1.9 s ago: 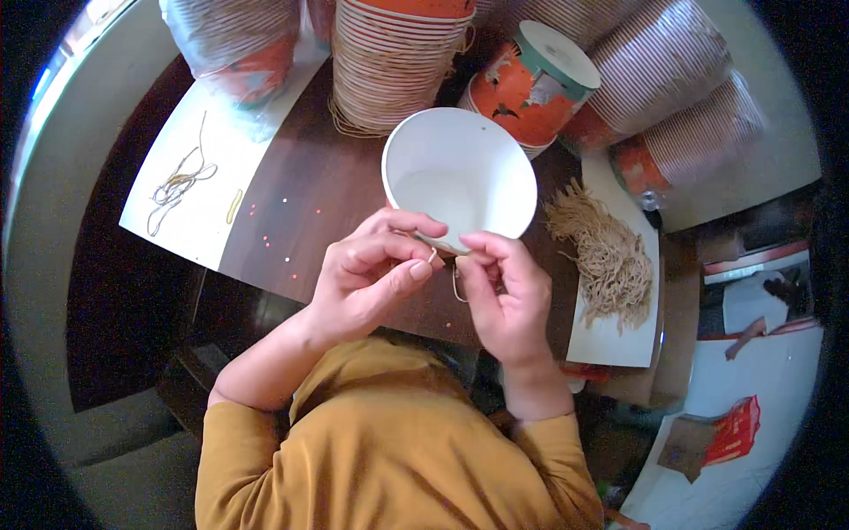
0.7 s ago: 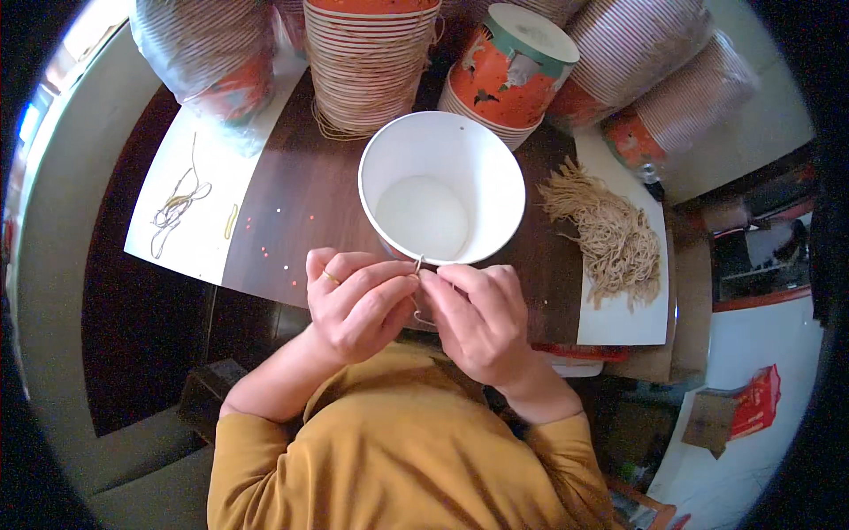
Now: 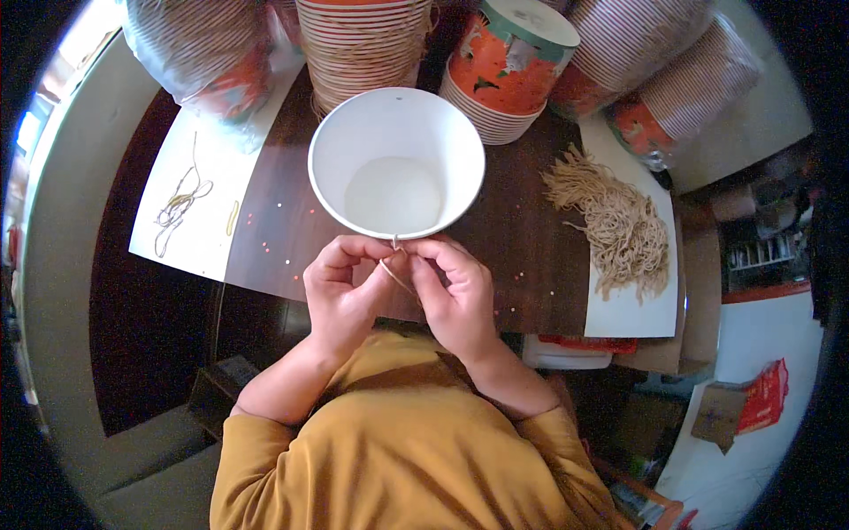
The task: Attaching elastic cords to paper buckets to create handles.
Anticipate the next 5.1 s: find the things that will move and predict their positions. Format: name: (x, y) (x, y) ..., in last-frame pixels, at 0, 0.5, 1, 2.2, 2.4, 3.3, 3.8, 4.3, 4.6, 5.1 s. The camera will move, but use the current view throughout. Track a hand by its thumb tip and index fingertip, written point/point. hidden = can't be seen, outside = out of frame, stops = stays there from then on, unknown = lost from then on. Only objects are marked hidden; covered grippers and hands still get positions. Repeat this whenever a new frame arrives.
orange paper bucket: (397, 166) (359, 169) (359, 170) (347, 169) (354, 166) (350, 168) (350, 188) (368, 181) (438, 182) (446, 177)
tan elastic cord: (395, 272) (378, 265) (381, 254) (375, 272) (374, 270) (370, 259) (379, 301) (360, 255) (399, 228) (369, 237)
left hand: (393, 258)/(386, 252) (381, 263)/(372, 257) (368, 269)/(369, 254) (362, 266)/(359, 256) (355, 261)/(354, 252) (353, 283)/(359, 270) (365, 327)/(378, 323) (265, 259)/(273, 260) (204, 194)/(213, 184) (354, 206)/(355, 180)
right hand: (411, 259)/(405, 246) (402, 249)/(384, 239) (399, 248)/(377, 242) (406, 231)/(382, 233) (407, 226)/(383, 230) (378, 272)/(372, 261) (388, 279)/(382, 270) (460, 247)/(450, 236) (530, 234)/(527, 225) (417, 247)/(419, 223)

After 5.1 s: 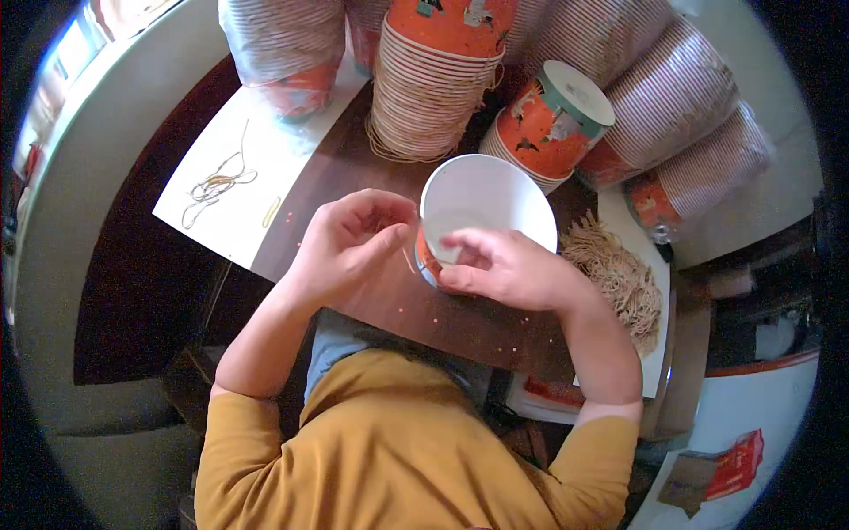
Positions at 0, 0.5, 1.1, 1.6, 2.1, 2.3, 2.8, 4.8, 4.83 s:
orange paper bucket: (486, 223) (475, 281) (475, 281) (475, 281) (475, 281) (475, 281) (475, 281) (469, 233) (469, 234)
tan elastic cord: (411, 261) (458, 341) (456, 256) (454, 258) (467, 301) (473, 303) (483, 304) (442, 273) (442, 274)
left hand: (405, 232)/(408, 209) (406, 222)/(414, 149) (421, 257)/(425, 166) (428, 255)/(424, 154) (440, 273)/(448, 245) (432, 273)/(447, 253) (396, 238)/(406, 221) (385, 252)/(392, 256) (390, 250)/(397, 255)
right hand: (451, 278)/(452, 258) (450, 244)/(432, 163) (459, 261)/(458, 236) (443, 272)/(433, 253) (461, 254)/(453, 262) (454, 256)/(445, 262) (441, 257)/(440, 258) (458, 313)/(470, 287) (461, 311)/(471, 287)

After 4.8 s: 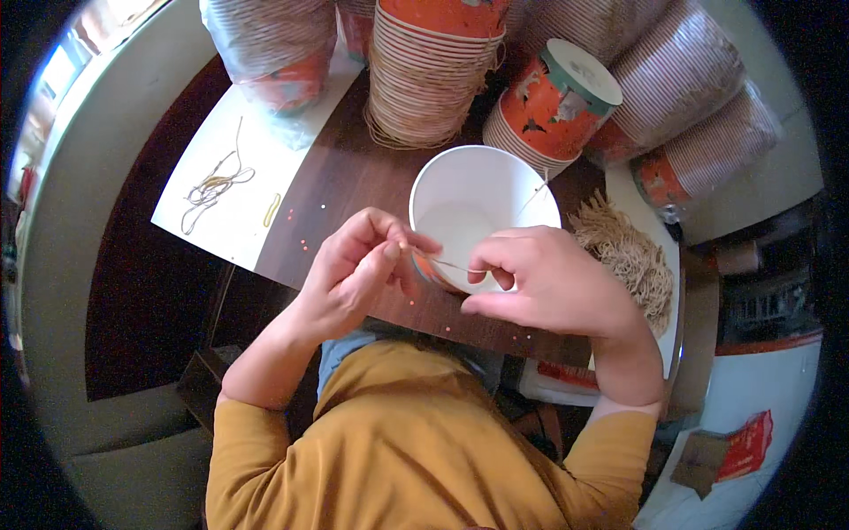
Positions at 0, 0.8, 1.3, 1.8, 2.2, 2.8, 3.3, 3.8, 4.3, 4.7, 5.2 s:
orange paper bucket: (480, 221) (469, 230) (477, 242) (445, 187) (387, 179) (381, 182) (395, 180) (383, 182) (387, 180) (387, 183) (426, 187)
tan elastic cord: (454, 265) (438, 258) (447, 296) (425, 189) (377, 196) (369, 200) (382, 207) (393, 241) (385, 231) (389, 222) (383, 272)
left hand: (399, 243)/(406, 247) (415, 266)/(421, 262) (413, 300)/(423, 293) (408, 272)/(410, 261) (396, 266)/(393, 256) (391, 269)/(391, 259) (397, 276)/(398, 261) (380, 271)/(375, 262) (380, 264)/(380, 265) (387, 276)/(387, 269) (335, 280)/(350, 280)
right hand: (475, 303)/(485, 277) (449, 289)/(465, 266) (445, 322)/(449, 309) (439, 274)/(441, 261) (412, 261)/(401, 254) (417, 258)/(405, 256) (415, 259)/(402, 260) (423, 245)/(406, 246) (429, 239)/(417, 248) (400, 273)/(401, 259) (420, 281)/(418, 263)

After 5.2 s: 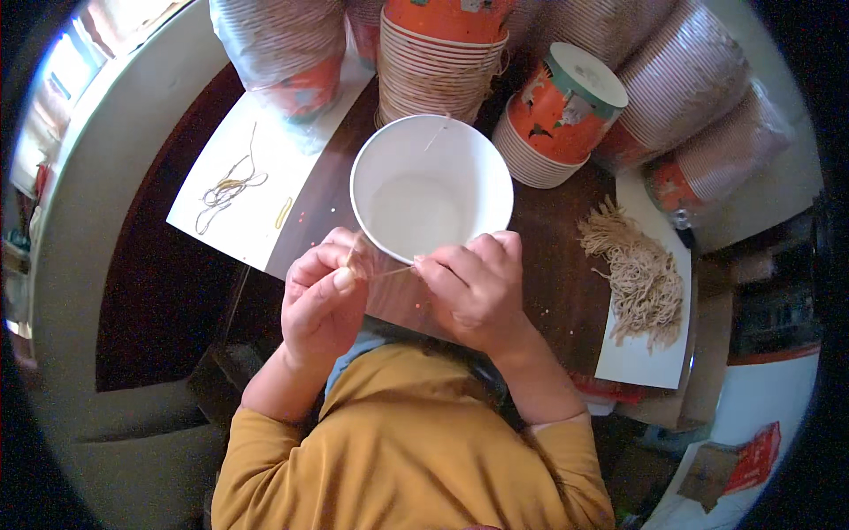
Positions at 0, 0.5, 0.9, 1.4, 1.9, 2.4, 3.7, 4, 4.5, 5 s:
orange paper bucket: (431, 191) (454, 228) outside outside (458, 3) stops
tan elastic cord: (387, 272) (421, 232) (382, 203) hidden hidden hidden hidden hidden hidden hidden
orange paper bucket: (565, 105) (565, 105) (565, 105) (565, 105) (566, 95) (578, 84) (523, 214) (504, 212) stops
tan elastic cord: hidden hidden hidden hidden hidden hidden hidden hidden (654, 266) (656, 242)
left hand: (339, 278)/(354, 278) (287, 212)/(336, 231) (314, 37)/outside outside (500, 146)/(480, 79) (555, 152)/(513, 98) (468, 257)/(490, 242) (446, 263)/(469, 250) (431, 257)/(462, 230) (582, 284)/(598, 236)
right hand: (425, 283)/(423, 264) (497, 180)/(505, 175) (550, 23)/outside outside (587, 114)/(602, 98) (594, 70)/(606, 63) (567, 288)/(565, 280) (639, 268)/(642, 267) (660, 254)/(659, 258) (692, 232)/(680, 232)

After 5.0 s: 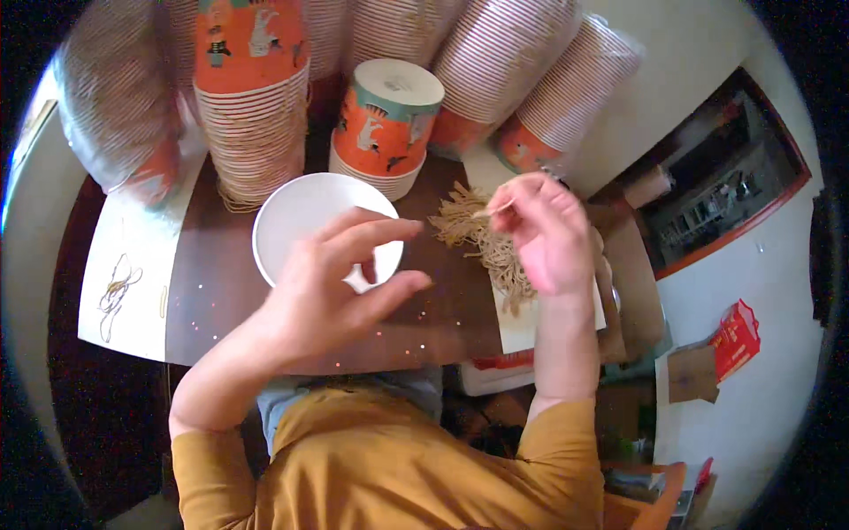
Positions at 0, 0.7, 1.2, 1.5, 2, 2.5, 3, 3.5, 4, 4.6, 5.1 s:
orange paper bucket: (326, 232) (326, 232) (326, 232) (326, 232) (326, 232) (326, 248) (332, 273) (337, 283) (340, 292) (340, 295) (330, 298)
tan elastic cord: (488, 212) (350, 216) (305, 223) (324, 259) (331, 288) (391, 305) (399, 348) (438, 280) (430, 296) stops
left hand: (413, 284)/(411, 232) (322, 230)/(327, 220) (291, 240)/(284, 230) (312, 284)/(308, 269) (316, 302)/(317, 289) (275, 311)/(277, 287) (249, 313)/(255, 289) (263, 312)/(253, 272) (267, 299)/(260, 265) (258, 286)/(256, 269) (254, 298)/(256, 266)
right hand: (526, 187)/(512, 192) (338, 226)/(335, 197) (316, 224)/(319, 218) (330, 266)/(323, 265) (341, 284)/(335, 276) (400, 301)/(399, 289) (412, 345)/(412, 337) (402, 361)/(402, 348) (380, 393)/(376, 380) (360, 409)/(357, 393) (370, 396)/(363, 379)

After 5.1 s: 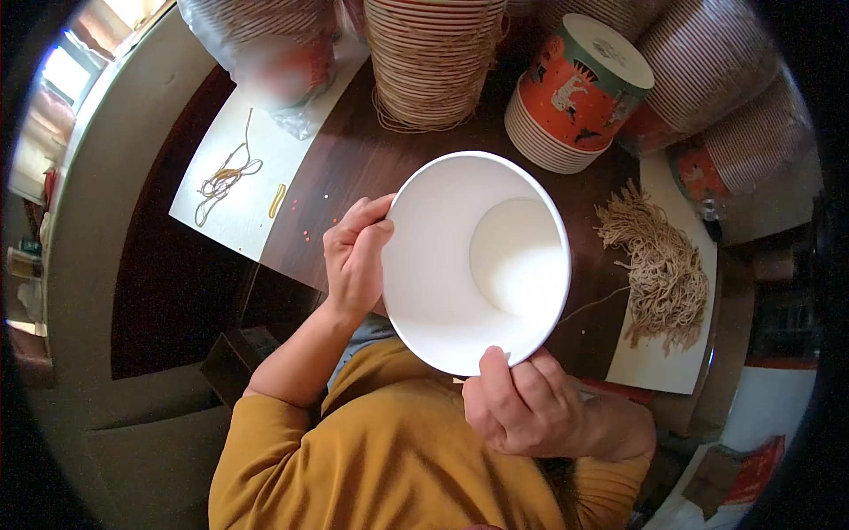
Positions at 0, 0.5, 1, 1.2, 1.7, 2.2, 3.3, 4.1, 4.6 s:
orange paper bucket: (478, 262) (489, 266) (497, 263) (490, 261) (488, 276) (491, 272) (514, 261) stops
tan elastic cord: (590, 305) (575, 313) (598, 302) (596, 299) (599, 303) (600, 302) (582, 261) (569, 260) (592, 263)
left hand: (387, 230)/(401, 196) (402, 221)/(407, 195) (410, 224)/(412, 201) (401, 227)/(409, 203) (412, 234)/(417, 203) (408, 223)/(413, 206) (412, 266)/(413, 235) (411, 264)/(417, 235) (404, 259)/(407, 253)
right hand: (479, 387)/(482, 369) (456, 390)/(459, 371) (470, 391)/(477, 371) (493, 385)/(496, 366) (464, 397)/(469, 377) (463, 389)/(470, 371) (455, 252)/(459, 254) (446, 252)/(454, 254) (457, 269)/(456, 266)

